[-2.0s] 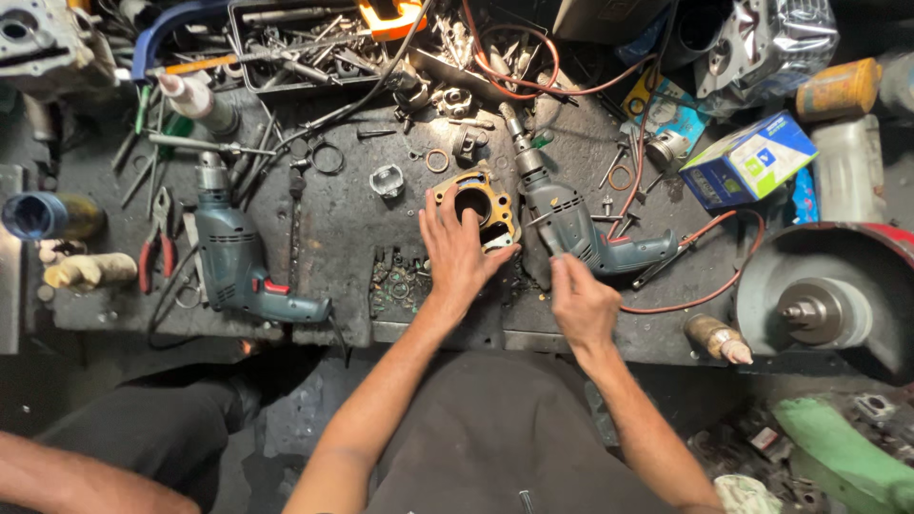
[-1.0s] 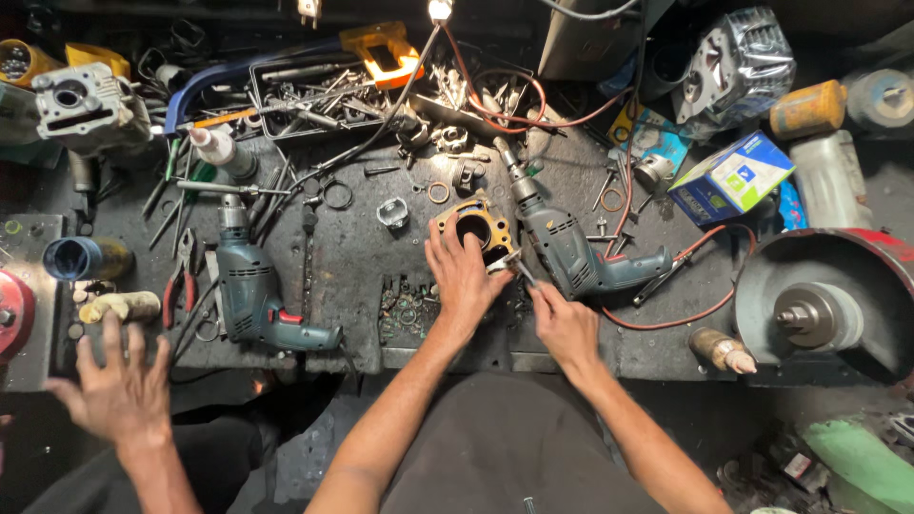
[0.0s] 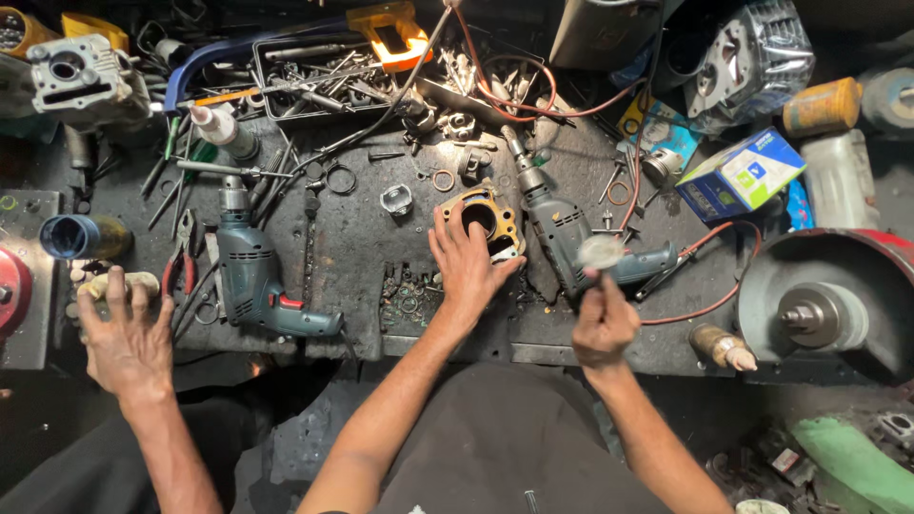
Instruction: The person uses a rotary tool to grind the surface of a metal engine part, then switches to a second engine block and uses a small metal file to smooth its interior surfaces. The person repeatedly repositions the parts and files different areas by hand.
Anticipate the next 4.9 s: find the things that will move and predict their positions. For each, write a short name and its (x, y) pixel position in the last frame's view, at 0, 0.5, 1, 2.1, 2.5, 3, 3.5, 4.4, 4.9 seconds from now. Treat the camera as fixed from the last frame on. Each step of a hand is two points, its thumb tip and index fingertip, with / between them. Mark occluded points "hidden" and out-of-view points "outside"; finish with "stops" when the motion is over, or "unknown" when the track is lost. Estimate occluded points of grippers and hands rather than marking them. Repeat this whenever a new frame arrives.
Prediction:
large metal valve-shaped tool: (600, 260) (530, 259) (541, 258) (557, 247) (550, 247) (540, 242) (572, 225) (631, 244) (530, 239)
right hand: (595, 283)/(591, 263) (547, 283)/(548, 277) (554, 279)/(553, 277) (567, 275)/(564, 266) (558, 271)/(559, 261) (557, 265)/(557, 260) (586, 257)/(581, 251) (609, 259)/(601, 251) (547, 263)/(550, 254)

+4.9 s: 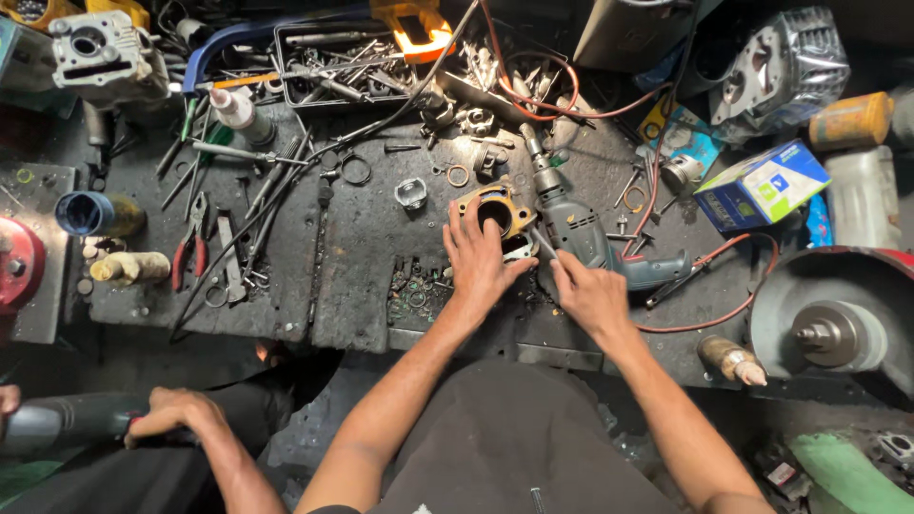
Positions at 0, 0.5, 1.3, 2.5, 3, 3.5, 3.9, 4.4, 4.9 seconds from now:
large metal valve-shaped tool: (541, 240) (574, 231) (574, 215) (613, 253) (531, 242) (538, 243) (534, 247) (596, 232) (604, 269)
left hand: (534, 262)/(493, 230) (533, 265)/(493, 231) (532, 262)/(492, 227) (507, 261)/(498, 215) stops
right hand: (557, 265)/(561, 256) (584, 258)/(583, 254) (593, 237)/(590, 237) (592, 269)/(589, 260) (547, 267)/(549, 266) (558, 267)/(559, 265) (554, 272)/(555, 269) (592, 272)/(587, 266) (584, 287)/(575, 275)

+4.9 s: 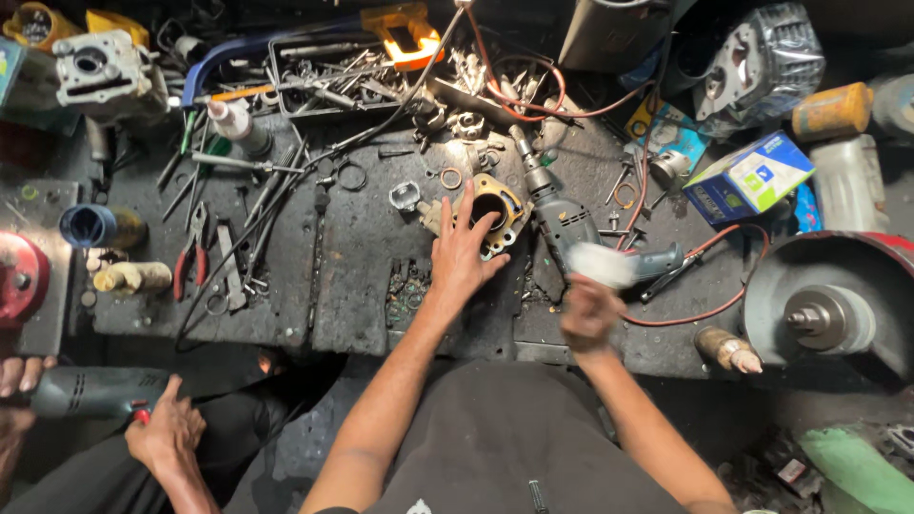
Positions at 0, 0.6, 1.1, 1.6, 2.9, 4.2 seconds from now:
large metal valve-shaped tool: (600, 266) (545, 244) (610, 227) (625, 176) (639, 152) (639, 152)
silver cylinder head: (107, 73) (107, 73) (107, 73) (128, 63) (356, 269) (344, 270)
small thin engine valve: hidden hidden hidden hidden (432, 288) (487, 274)
left hand: (503, 263)/(496, 216) (501, 270)/(489, 195) (319, 165)/(314, 151) (213, 68)/(85, 21) (404, 295)/(334, 252) (353, 238)/(356, 230)
right hand: (580, 284)/(571, 273) (553, 276)/(550, 274) (607, 255)/(593, 254) (629, 211)/(631, 186) (440, 295)/(429, 287) (468, 270)/(481, 259)

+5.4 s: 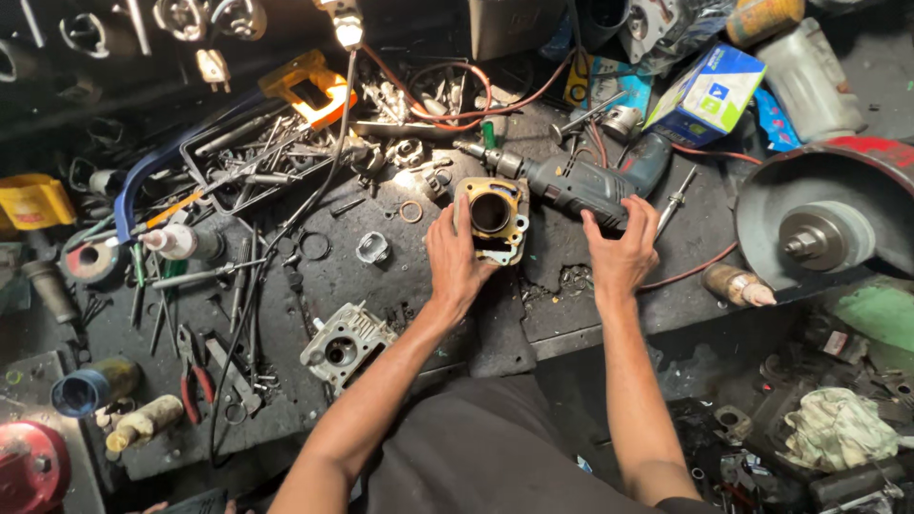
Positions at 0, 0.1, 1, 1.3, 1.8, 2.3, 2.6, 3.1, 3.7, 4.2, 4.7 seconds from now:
engine cylinder block with yellow gasket: (493, 218) (494, 217) (474, 191) stops
silver cylinder head: (347, 348) (347, 348) (347, 348) (347, 348) (347, 348) (357, 341) (363, 334) (362, 328) (357, 311) (361, 305) (367, 302)
gray-blue electric drill with red cord: (597, 190) (593, 186) (581, 199) stops
small silver piston: (373, 248) (373, 248) (432, 182) (477, 182) (467, 185) stops
small thin engine valve: hidden hidden (554, 238) (552, 252) (541, 242) (459, 276) (417, 278) (423, 278) (389, 287) (382, 302) (382, 308)
left hand: (499, 264)/(463, 196) (497, 259)/(464, 192) (452, 187)/(433, 155) (487, 171)/(472, 144) (459, 200)/(422, 162) (409, 366)/(340, 309) (428, 342)/(344, 318) (423, 339)/(348, 309) (366, 329)/(347, 313) (367, 322)/(370, 310) (369, 322)/(372, 310)
right hand: (587, 214)/(626, 202) (586, 212)/(613, 202) (540, 228)/(542, 221) (538, 243)/(539, 236) (531, 237)/(532, 230) (459, 283)/(446, 261) (416, 290)/(409, 264) (425, 286)/(421, 267) (395, 288)/(399, 281) (394, 317)/(382, 300) (397, 326)/(382, 307)

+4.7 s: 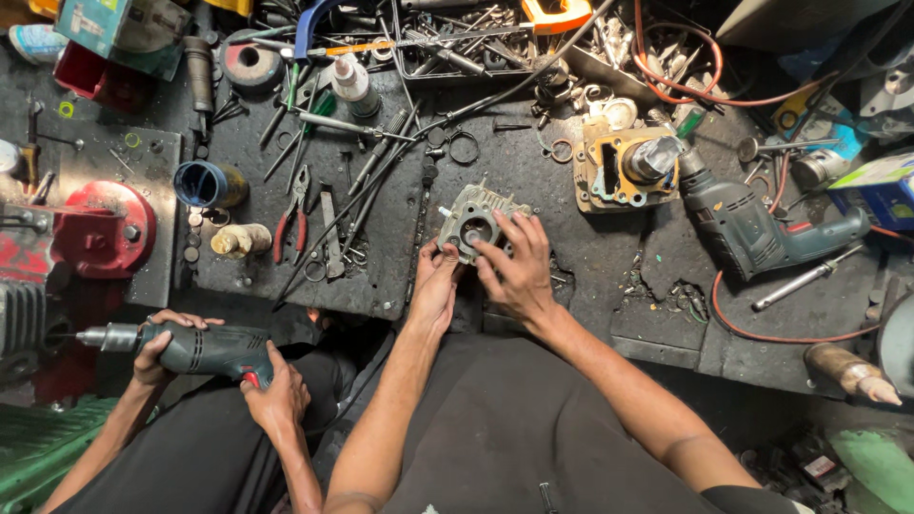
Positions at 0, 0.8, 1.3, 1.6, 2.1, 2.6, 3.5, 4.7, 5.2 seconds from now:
silver cylinder head: (481, 226) (476, 224) (478, 225) (478, 223) (478, 223) (474, 221) (478, 218) (471, 184) (469, 194)
small thin engine valve: (474, 238) (474, 239) (476, 240) (476, 240) (478, 240) (478, 234) hidden (520, 165) (502, 197)
left hand: (447, 246)/(446, 237) (450, 244)/(448, 237) (451, 244)/(450, 236) (453, 245)/(450, 238) (453, 243)/(451, 237) (454, 241)/(449, 234) (464, 262)/(454, 236) (474, 223)/(455, 214) (446, 211)/(441, 206)
right hand: (479, 261)/(477, 237) (476, 246)/(483, 230) (476, 246)/(484, 231) (476, 246)/(484, 232) (476, 247)/(484, 233) (465, 238)/(482, 220) (455, 256)/(454, 233) (506, 161)/(513, 153) (494, 194)/(493, 187)

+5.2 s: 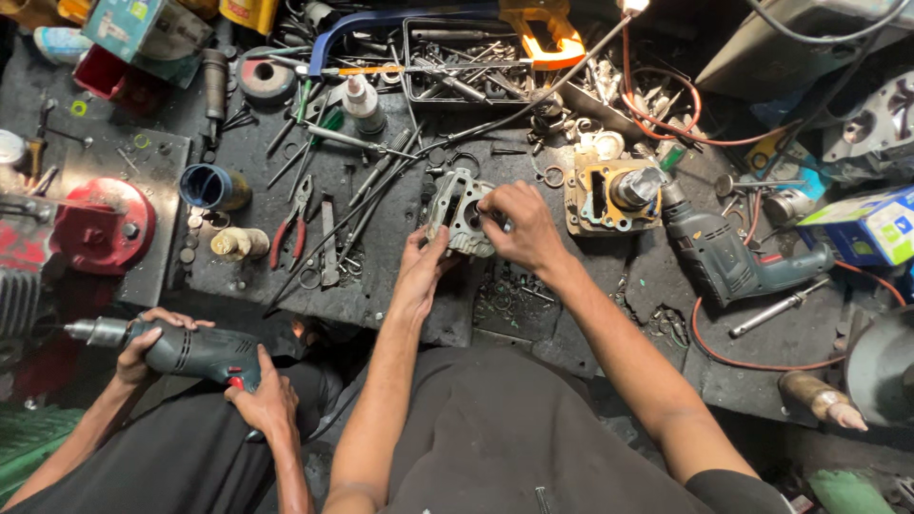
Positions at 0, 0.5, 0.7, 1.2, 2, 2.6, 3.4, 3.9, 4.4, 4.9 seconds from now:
silver cylinder head: (464, 213) (470, 215) (469, 213) (466, 214) (467, 217) (469, 217) (471, 227) (463, 243) (454, 274) (455, 274)
small thin engine valve: (496, 218) (481, 219) (477, 225) (477, 226) (477, 227) (479, 225) (529, 227) (504, 247) (505, 257) (483, 256)
left hand: (441, 229)/(436, 225) (458, 235)/(456, 221) (458, 235)/(458, 223) (461, 236)/(459, 221) (466, 239)/(461, 222) (464, 241)/(458, 222) (468, 256)/(458, 233) (458, 270)/(448, 252) (445, 295)/(427, 288) (450, 298)/(433, 286)
right hand: (488, 215)/(487, 208) (485, 241)/(483, 215) (477, 244)/(478, 224) (479, 233)/(483, 221) (478, 235)/(483, 221) (487, 235)/(494, 221) (533, 222)/(548, 212) (504, 246)/(520, 241) (509, 257)/(527, 251) (492, 256)/(508, 250)

